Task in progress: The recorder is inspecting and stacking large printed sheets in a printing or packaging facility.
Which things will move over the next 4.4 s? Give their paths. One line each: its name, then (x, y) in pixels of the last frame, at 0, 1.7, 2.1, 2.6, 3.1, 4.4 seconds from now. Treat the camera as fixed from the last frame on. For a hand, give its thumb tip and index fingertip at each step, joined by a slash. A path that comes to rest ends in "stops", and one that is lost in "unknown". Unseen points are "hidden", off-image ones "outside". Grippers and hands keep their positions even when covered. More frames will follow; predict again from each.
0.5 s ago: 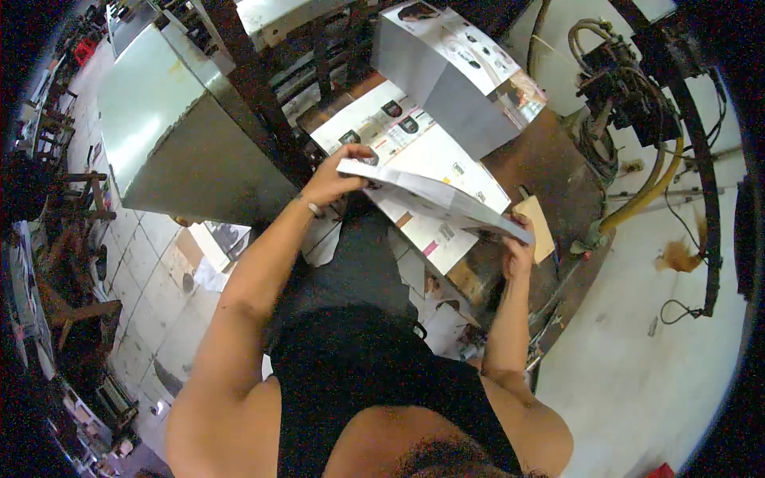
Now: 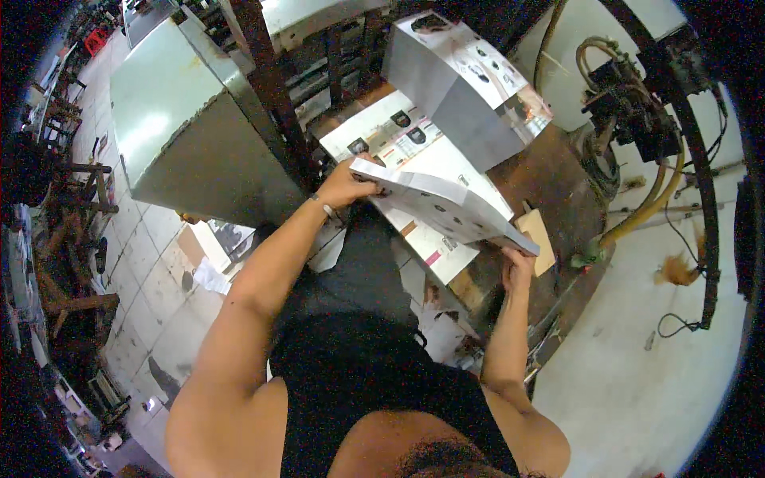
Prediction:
thin bundle of printed packaging sheets: (442, 206) (440, 215) (441, 215) (443, 205) (427, 203) (426, 202)
left hand: (378, 188)/(380, 168) (356, 190)/(355, 171) (353, 189)/(354, 169) (360, 159)/(360, 151) (366, 155)/(361, 153) (346, 178)/(348, 183)
right hand: (504, 247)/(512, 236) (502, 256)/(515, 242) (503, 258)/(512, 248) (509, 258)/(514, 246) (481, 253)/(480, 254) (484, 255)/(485, 258)

